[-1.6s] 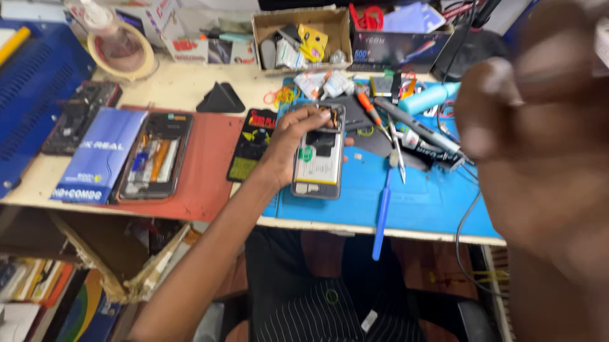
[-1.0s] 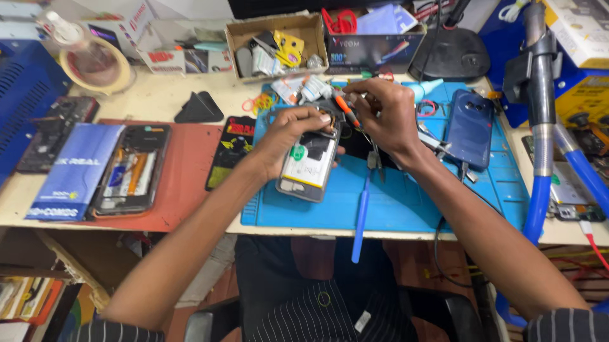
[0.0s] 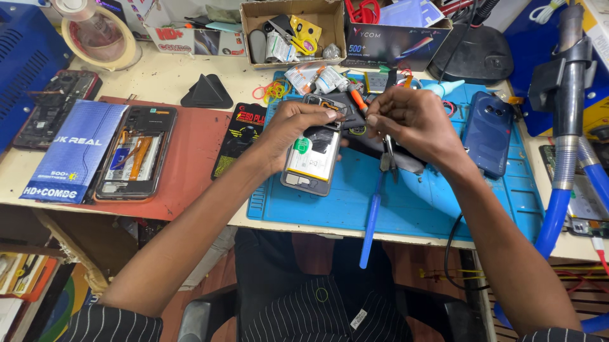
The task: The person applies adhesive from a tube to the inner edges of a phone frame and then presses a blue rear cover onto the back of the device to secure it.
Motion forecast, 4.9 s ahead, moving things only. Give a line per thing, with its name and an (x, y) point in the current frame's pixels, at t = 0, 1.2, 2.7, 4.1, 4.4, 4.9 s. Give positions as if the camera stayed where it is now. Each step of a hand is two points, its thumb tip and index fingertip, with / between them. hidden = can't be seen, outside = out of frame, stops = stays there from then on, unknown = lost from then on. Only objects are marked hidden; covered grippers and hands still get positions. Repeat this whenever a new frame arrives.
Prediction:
opened phone with exposed battery: (313, 149) (327, 157) stops
left hand: (333, 115)/(343, 119) (349, 125)/(351, 130) (345, 122)/(344, 126) (349, 128)/(355, 124) (348, 124)/(354, 126) (343, 123)/(347, 126)
right hand: (371, 122)/(373, 115) (358, 129)/(363, 115) (355, 125)/(353, 106) (363, 125)/(366, 106) (362, 124)/(360, 104) (357, 125)/(357, 117)

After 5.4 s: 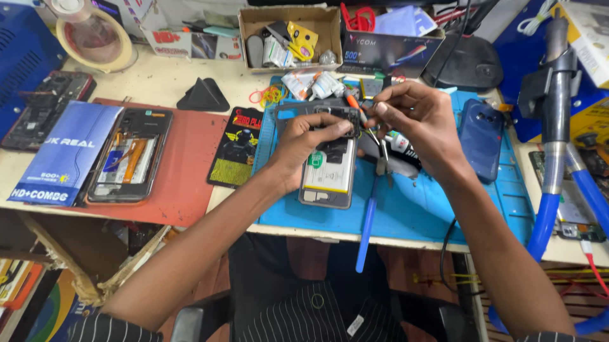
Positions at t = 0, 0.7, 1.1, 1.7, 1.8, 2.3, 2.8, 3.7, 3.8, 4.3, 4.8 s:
left hand: (346, 126)/(349, 127) (344, 123)/(347, 124) (346, 128)/(351, 127) (343, 121)/(350, 95) (344, 122)/(357, 106) (348, 130)/(366, 120) (348, 131)/(366, 121) (347, 129)/(366, 120) (347, 127)/(365, 119) (351, 132)/(368, 127) (351, 135)/(364, 128)
right hand: (381, 105)/(380, 100) (368, 119)/(367, 112) (362, 124)/(364, 114) (387, 105)/(398, 87) (383, 110)/(400, 89) (380, 120)/(400, 103) (380, 120)/(399, 105) (375, 119)/(378, 113) (374, 119)/(377, 114) (378, 126)/(384, 122) (378, 129)/(376, 123)

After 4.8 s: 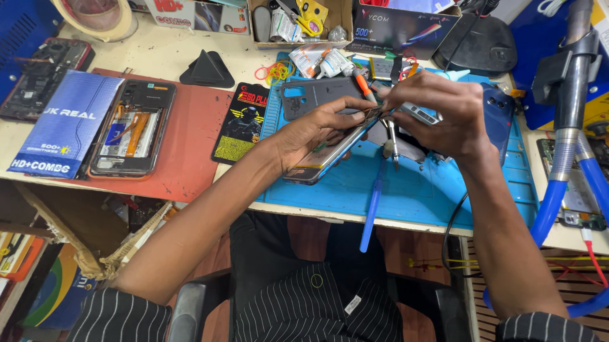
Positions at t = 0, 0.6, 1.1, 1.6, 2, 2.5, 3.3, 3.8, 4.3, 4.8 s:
opened phone with exposed battery: (334, 146) (328, 146) (329, 146) (333, 137) (329, 134) (338, 143) (342, 141) (300, 122) (321, 142) (337, 168)
left hand: (360, 116)/(374, 110) (356, 115)/(369, 109) (356, 116)/(368, 107) (354, 106)/(368, 98) (352, 98)/(366, 90) (360, 115)/(366, 87) (360, 114)/(366, 93) (311, 92)/(320, 88) (337, 109)/(344, 93) (361, 136)/(373, 121)
right hand: (390, 110)/(388, 104) (385, 118)/(383, 111) (382, 118)/(387, 110) (379, 106)/(386, 105) (384, 100)/(377, 99) (386, 105)/(382, 79) (383, 91)/(375, 76) (401, 83)/(394, 70) (428, 66)/(423, 52) (405, 86)/(397, 75)

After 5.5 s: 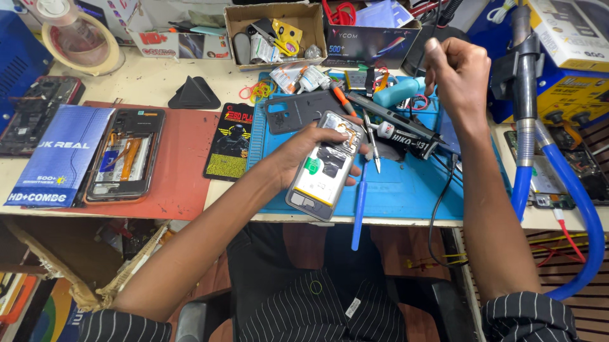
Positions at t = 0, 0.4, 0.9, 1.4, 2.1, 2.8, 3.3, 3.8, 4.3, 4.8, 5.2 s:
opened phone with exposed battery: (325, 165) (335, 166) (341, 170) (327, 158) (314, 152) (323, 148) (329, 149) (327, 154) (315, 140) (314, 136) (313, 126)
black and white adhesive tube: (407, 141) (407, 141) (407, 141) (407, 141) (407, 141) (407, 141) (417, 137) (395, 128) (358, 128) (350, 121) (350, 89)
left hand: (344, 133)/(361, 121) (355, 137)/(370, 129) (365, 144)/(380, 135) (348, 134)/(356, 143) (344, 124)/(353, 130) (354, 119)/(360, 122) (356, 120)/(363, 120) (359, 115)/(368, 105) (343, 100)/(337, 106) (337, 95)/(324, 105) (325, 77)/(321, 89)
right hand: (428, 45)/(425, 65) (379, 71)/(379, 72) (409, 51)/(406, 59) (348, 83)/(350, 85) (332, 89)/(329, 81) (419, 124)/(421, 100) (411, 137)/(405, 114) (382, 125)/(371, 93) (339, 120)/(341, 94) (350, 122)/(353, 112) (385, 80)/(363, 74)

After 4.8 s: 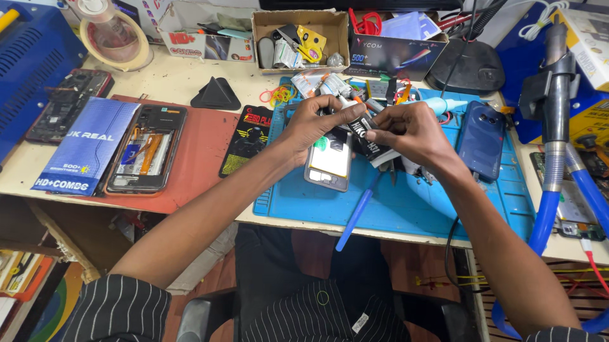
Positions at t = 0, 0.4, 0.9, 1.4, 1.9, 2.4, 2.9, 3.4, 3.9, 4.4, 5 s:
opened phone with exposed battery: (330, 149) (331, 139) (345, 162) (339, 157) stops
black and white adhesive tube: (369, 136) (372, 105) (386, 115) (363, 136) (346, 157) stops
left hand: (358, 110)/(343, 118) (346, 91)/(342, 102) (372, 123)/(364, 129) (312, 72)/(368, 102) (313, 73)/(364, 105) (315, 73)/(364, 105) stops
right hand: (369, 137)/(373, 127) (409, 98)/(387, 90) (408, 99)/(393, 98) (382, 130)/(365, 123) (359, 148)/(345, 140) (366, 150)/(344, 138) (373, 152)/(344, 139) (373, 151)/(346, 138) (375, 149)/(348, 136) stops

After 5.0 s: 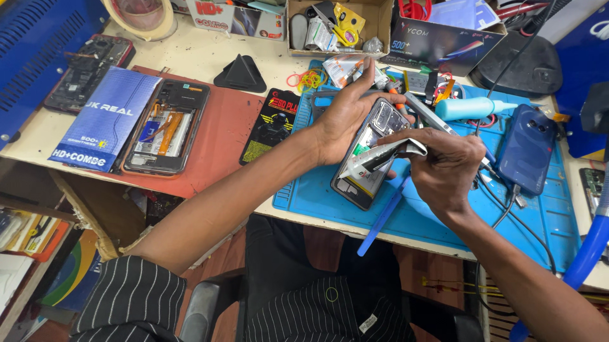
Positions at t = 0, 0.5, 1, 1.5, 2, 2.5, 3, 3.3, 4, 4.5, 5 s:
opened phone with exposed battery: (371, 154) (370, 154) (370, 154) (370, 154) (369, 153) (370, 153) (370, 154) (396, 165) (381, 170) (371, 173) (371, 153)
black and white adhesive tube: (381, 157) (384, 153) (384, 152) (385, 147) (385, 147) (389, 143) (391, 143) (427, 145) (419, 146) (414, 147) (399, 138)
left hand: (364, 61)/(410, 102) (364, 61)/(410, 101) (363, 62)/(409, 101) (364, 62)/(410, 101) (364, 61)/(410, 101) (365, 61)/(410, 101) (366, 62)/(412, 102) (385, 67)/(425, 100) (477, 78)/(484, 105) (382, 85)/(416, 126) (363, 56)/(412, 100)
right hand: (418, 155)/(392, 134) (419, 150)/(395, 130) (424, 149)/(401, 126) (425, 149)/(401, 125) (426, 146)/(403, 122) (433, 143)/(404, 120) (433, 135)/(406, 118) (460, 153)/(438, 126) (477, 181)/(473, 161) (435, 146)/(430, 131) (432, 134)/(409, 114)

